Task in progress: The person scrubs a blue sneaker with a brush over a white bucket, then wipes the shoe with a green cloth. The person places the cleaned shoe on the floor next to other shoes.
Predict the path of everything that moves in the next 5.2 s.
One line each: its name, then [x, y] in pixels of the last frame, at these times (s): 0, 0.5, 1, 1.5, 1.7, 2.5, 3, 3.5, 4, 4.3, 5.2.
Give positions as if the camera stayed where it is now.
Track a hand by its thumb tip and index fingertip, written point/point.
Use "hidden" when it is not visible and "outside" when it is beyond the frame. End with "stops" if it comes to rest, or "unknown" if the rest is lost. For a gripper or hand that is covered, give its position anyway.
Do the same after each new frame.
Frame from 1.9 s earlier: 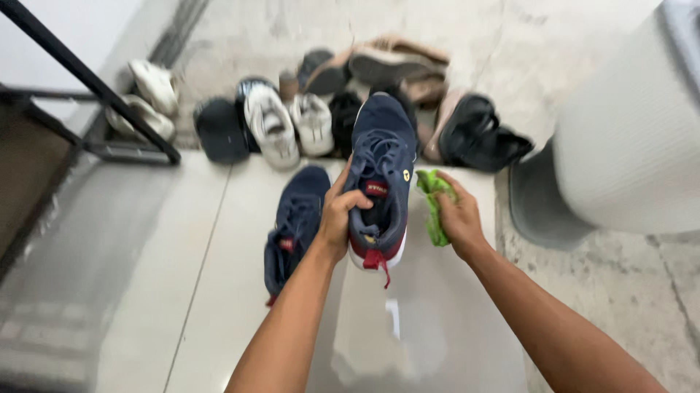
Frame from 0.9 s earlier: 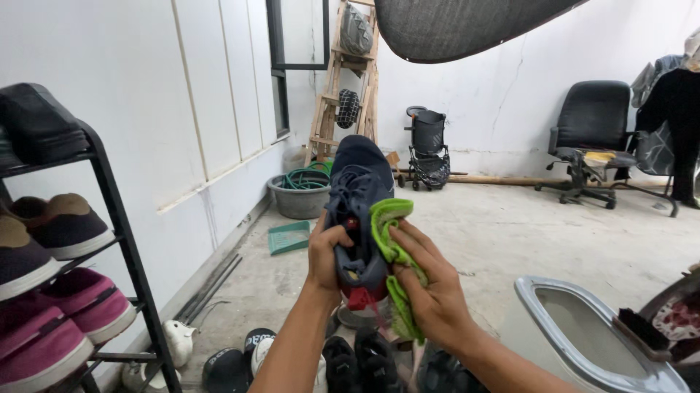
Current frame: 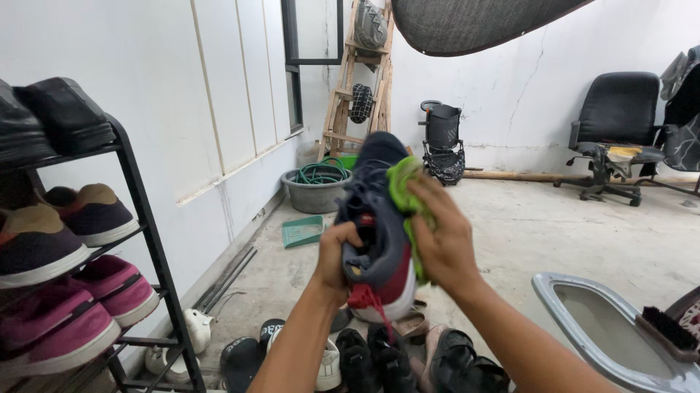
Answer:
navy sneaker with red heel: [377, 222] [342, 217] [336, 216] [369, 224] [395, 245] [404, 268] [414, 275] [413, 279] [415, 279] [412, 281] [411, 291]
green cloth: [406, 196] [386, 220] [374, 220] [403, 248] [429, 210] [438, 190] [464, 216] [443, 206] [415, 205] [410, 222] [400, 262]
left hand: [359, 238]/[378, 228] [334, 223]/[334, 208] [340, 238]/[335, 243] [360, 251]/[359, 200] [379, 273]/[393, 225] [382, 285]/[405, 231] [397, 312]/[419, 243] [399, 303]/[385, 240] [395, 298]/[383, 202] [392, 298]/[383, 205] [393, 287]/[376, 198]
right hand: [416, 214]/[410, 178] [399, 266]/[391, 222] [389, 254]/[384, 213] [415, 269]/[406, 229] [433, 225]/[434, 192] [449, 216]/[443, 186] [470, 208]/[458, 185] [459, 218]/[439, 201] [440, 238]/[418, 223] [433, 258]/[405, 242] [424, 272]/[386, 243]

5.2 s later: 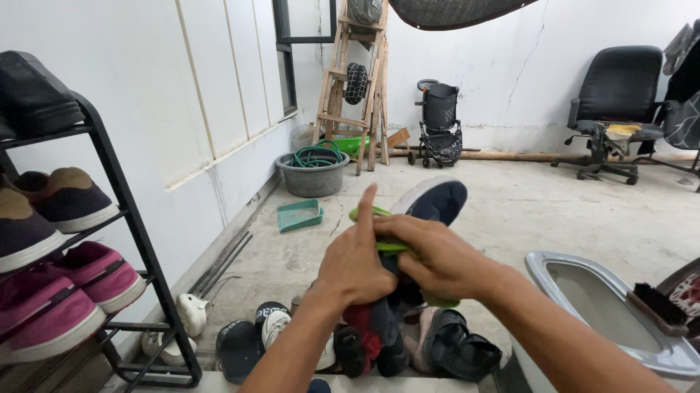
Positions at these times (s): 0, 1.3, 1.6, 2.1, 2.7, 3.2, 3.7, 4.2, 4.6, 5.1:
navy sneaker with red heel: [402, 273] [392, 242] [364, 224] [356, 217] [342, 193] [338, 203] [351, 192] [356, 188] [427, 212] [414, 209]
green cloth: [390, 245] [428, 180] [397, 208] [394, 197] [409, 195] [448, 234] [435, 169] [420, 167] [335, 191] [355, 208]
left hand: [384, 270]/[366, 180] [370, 257]/[357, 205] [344, 241]/[349, 226] [340, 229]/[341, 217] [343, 197]/[320, 177] [235, 176]/[308, 162] [317, 196]/[334, 184] [348, 214]/[320, 176] [393, 240]/[368, 190] [388, 257]/[354, 199]
right hand: [415, 254]/[376, 225] [435, 220]/[427, 181] [414, 239]/[400, 200] [407, 226]/[396, 187] [372, 251]/[393, 183] [418, 232]/[415, 198] [419, 201]/[427, 165] [422, 205]/[411, 174] [376, 224]/[348, 185] [379, 228]/[353, 195]

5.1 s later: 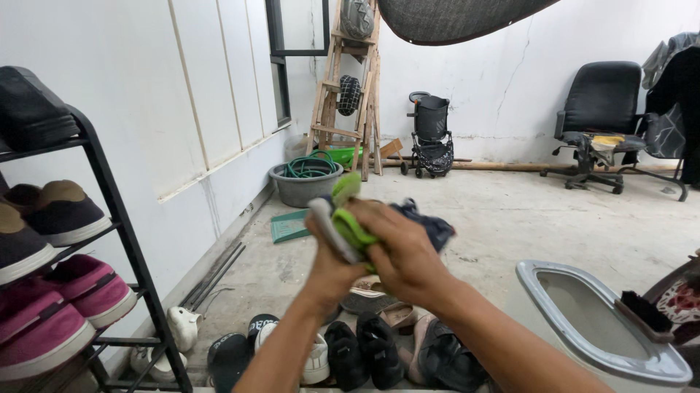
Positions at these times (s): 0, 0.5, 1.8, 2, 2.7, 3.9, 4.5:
navy sneaker with red heel: [407, 218] [439, 236] [400, 215] [347, 207] [349, 210] [349, 214] [340, 208]
green cloth: [349, 218] [342, 200] [354, 212] [387, 205] [371, 210] [404, 201] [432, 208]
left hand: [382, 265]/[348, 209] [394, 264]/[368, 202] [357, 229]/[322, 204] [339, 225]/[329, 208] [341, 237]/[300, 209] [327, 246]/[330, 240] [304, 238]/[306, 242]
right hand: [373, 238]/[347, 205] [371, 217]/[341, 185] [367, 250]/[348, 218] [392, 238]/[380, 208] [381, 245]/[369, 212] [402, 235]/[394, 198] [436, 208]/[433, 182]

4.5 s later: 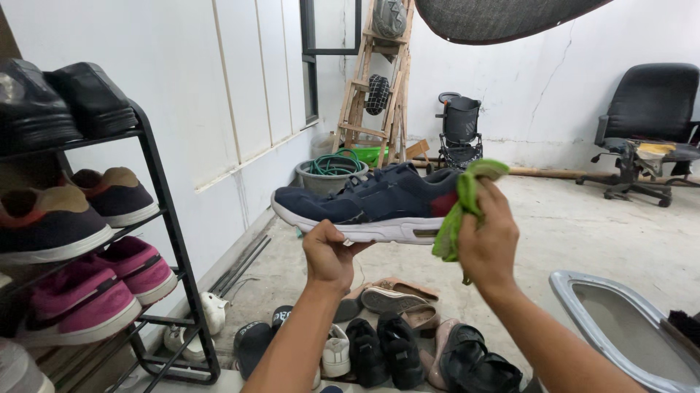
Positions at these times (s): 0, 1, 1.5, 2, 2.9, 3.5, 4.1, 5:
navy sneaker with red heel: [372, 204] [358, 199] [418, 229] [423, 247] [423, 260] [421, 288] [419, 300] [415, 293]
green cloth: [465, 210] [419, 239] [463, 210] [466, 204] [471, 186] [439, 231] [419, 270] [412, 241]
left hand: [335, 231]/[337, 236] [372, 202]/[321, 191] [401, 256]/[401, 198] [402, 271]/[412, 207] [395, 282]/[417, 225] [410, 307]/[405, 225] [398, 299]/[402, 208] [393, 296]/[392, 206]
right hand: [469, 210]/[467, 184] [425, 259]/[421, 217] [468, 204]/[463, 173] [476, 204]/[474, 170] [479, 202]/[467, 170] [451, 247]/[432, 229] [432, 276]/[409, 263] [435, 273]/[413, 258]

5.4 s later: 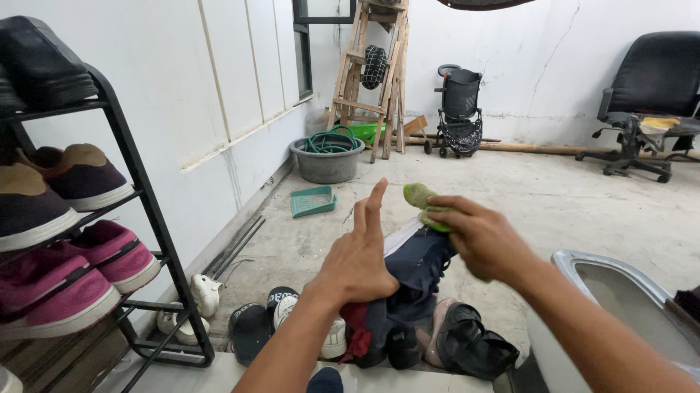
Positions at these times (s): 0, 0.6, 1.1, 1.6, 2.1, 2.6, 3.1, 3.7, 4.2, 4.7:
navy sneaker with red heel: [411, 273] [408, 231] [395, 221] [363, 206] [397, 221] [344, 189] [384, 181] [379, 189] [389, 191] [389, 195]
green cloth: [428, 206] [448, 188] [438, 192] [407, 226] [455, 190] [414, 212] [472, 260] [457, 176] [442, 186] [403, 221]
left hand: [385, 281]/[380, 179] [386, 238]/[394, 198] [370, 226]/[384, 207] [340, 210]/[353, 206] [362, 223]/[390, 220] [350, 192]/[308, 185] [360, 183]/[321, 181] [358, 188]/[297, 184] [358, 190]/[323, 178] [333, 197]/[321, 186]
right hand: [446, 233]/[421, 220] [455, 226]/[445, 180] [448, 200]/[434, 167] [428, 253]/[399, 216] [461, 186]/[456, 149] [387, 254]/[415, 183] [434, 227]/[438, 209] [441, 201]/[445, 168] [436, 211]/[426, 180] [401, 256]/[381, 228]

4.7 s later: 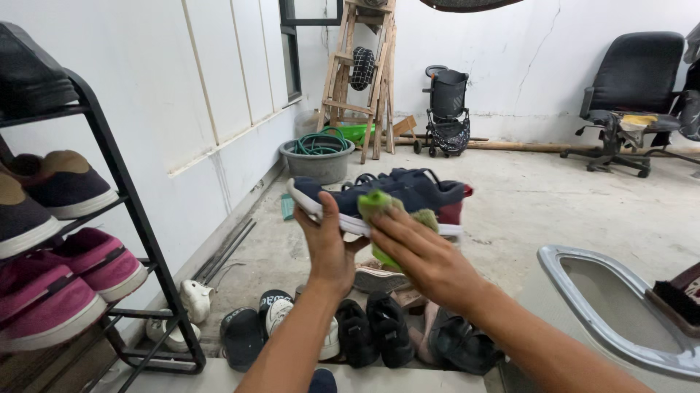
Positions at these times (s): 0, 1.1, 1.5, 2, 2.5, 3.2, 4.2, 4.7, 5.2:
navy sneaker with red heel: [377, 196] [374, 339] [383, 368] outside outside outside [347, 373] [352, 297] [324, 296]
navy sneaker with red heel: [323, 383] [323, 383] [323, 383] [323, 383] [323, 383] outside outside [218, 318] [163, 335]
green cloth: [392, 222] outside [450, 388] outside stops
left hand: [322, 199]/[310, 189] [299, 284]/[343, 282] [321, 301]/[361, 305] [363, 331]/[389, 352] [304, 387]/[294, 387] outside outside/[264, 359] [289, 321]/[261, 278] [262, 327]/[225, 301]
right hand: [391, 256]/[370, 230] outside outside outside/[411, 365] outside outside outside/[363, 374] [375, 332]/[367, 296] [346, 309]/[336, 283]

